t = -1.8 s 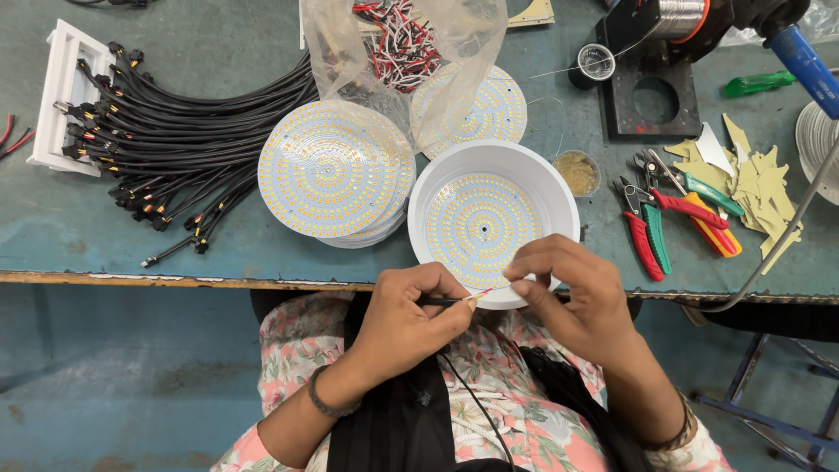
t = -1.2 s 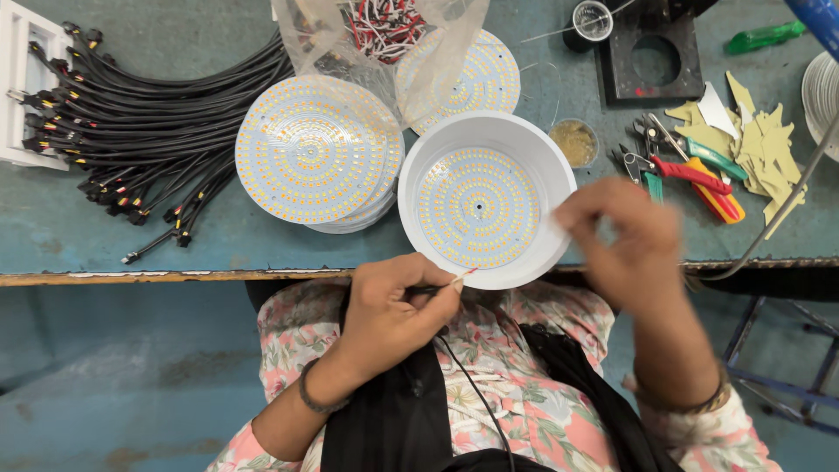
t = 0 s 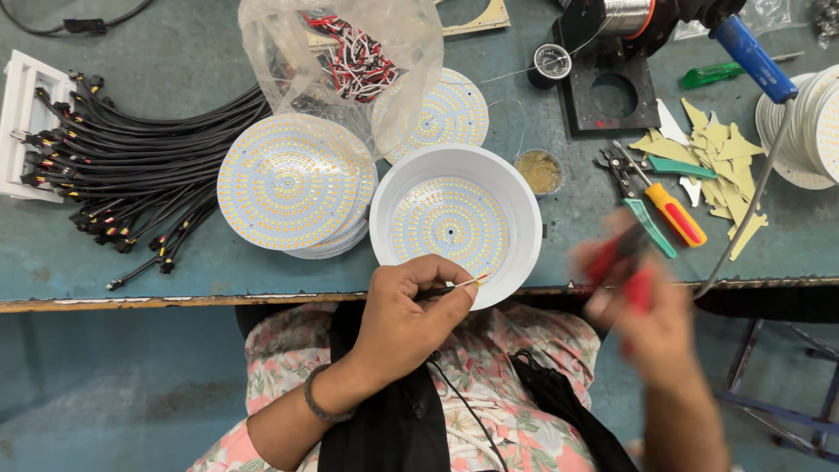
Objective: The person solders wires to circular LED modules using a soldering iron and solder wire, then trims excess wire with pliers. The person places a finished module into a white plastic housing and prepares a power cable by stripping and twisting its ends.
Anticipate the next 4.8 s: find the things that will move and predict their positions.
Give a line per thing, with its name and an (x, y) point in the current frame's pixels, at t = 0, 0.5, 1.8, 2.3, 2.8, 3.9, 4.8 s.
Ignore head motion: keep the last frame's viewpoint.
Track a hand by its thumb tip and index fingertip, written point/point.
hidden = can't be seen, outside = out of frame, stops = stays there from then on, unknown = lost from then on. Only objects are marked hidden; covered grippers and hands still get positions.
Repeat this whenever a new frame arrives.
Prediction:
black power cable with stripped ends: (440, 290) (454, 297) (538, 320) (564, 329) stops
red-handled cutting pliers: (627, 262) (509, 338) (602, 373) (610, 376) (608, 372) (605, 372) (599, 374)
left hand: (469, 290)/(469, 290) (483, 301)/(491, 301) (573, 331)/(575, 329) (598, 340)/(598, 339) (602, 334)/(600, 332) (598, 333)/(601, 328) (591, 332)/(582, 325)
right hand: (593, 297)/(608, 228) (507, 388)/(482, 331) (569, 414)/(551, 353) (583, 425)/(562, 367) (579, 422)/(562, 356) (579, 415)/(562, 351) (583, 424)/(560, 350)

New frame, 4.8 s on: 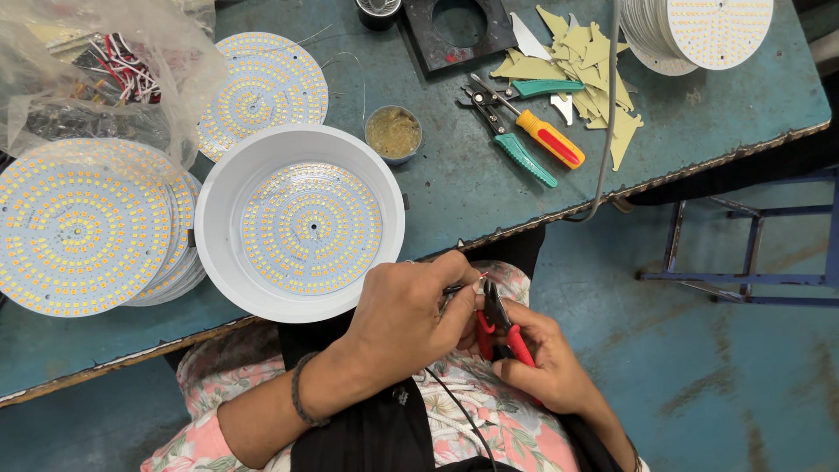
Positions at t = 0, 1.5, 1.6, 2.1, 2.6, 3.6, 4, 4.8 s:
black power cable with stripped ends: (454, 288) (424, 216) (436, 229) (450, 261) (466, 258) (471, 231) (451, 241) (399, 182)
red-handled cutting pliers: (499, 324) (542, 66) stops
left hand: (474, 289)/(466, 284) (422, 234)/(431, 205) (432, 246)/(433, 217) (450, 273)/(441, 258) (455, 275)/(460, 259) (469, 205)/(466, 189) (449, 221)/(448, 213) (268, 70)/(275, 94)
right hand: (505, 369)/(472, 304) (457, 227)/(448, 208) (470, 243)/(455, 217) (477, 261)/(476, 238) (502, 234)/(505, 230) (481, 245)/(473, 222) (469, 233)/(466, 222) (506, 358)/(508, 243)

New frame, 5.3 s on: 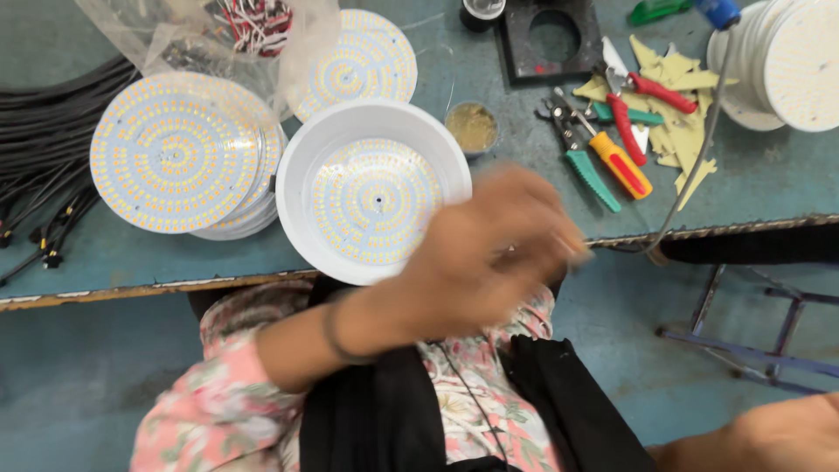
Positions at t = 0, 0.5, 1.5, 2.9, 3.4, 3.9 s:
black power cable with stripped ends: (511, 262) (541, 323) (471, 250) (471, 242) stops
round white plastic housing with LED module: (374, 193) (374, 193) (348, 203) (362, 219) stops
left hand: (555, 250)/(553, 236) (511, 340)/(521, 324) (284, 232)/(316, 204) (386, 299)/(370, 251) stops
right hand: (742, 306)/(760, 275) (529, 327)/(523, 317) (440, 238)/(449, 233) (443, 242)/(446, 237) stops

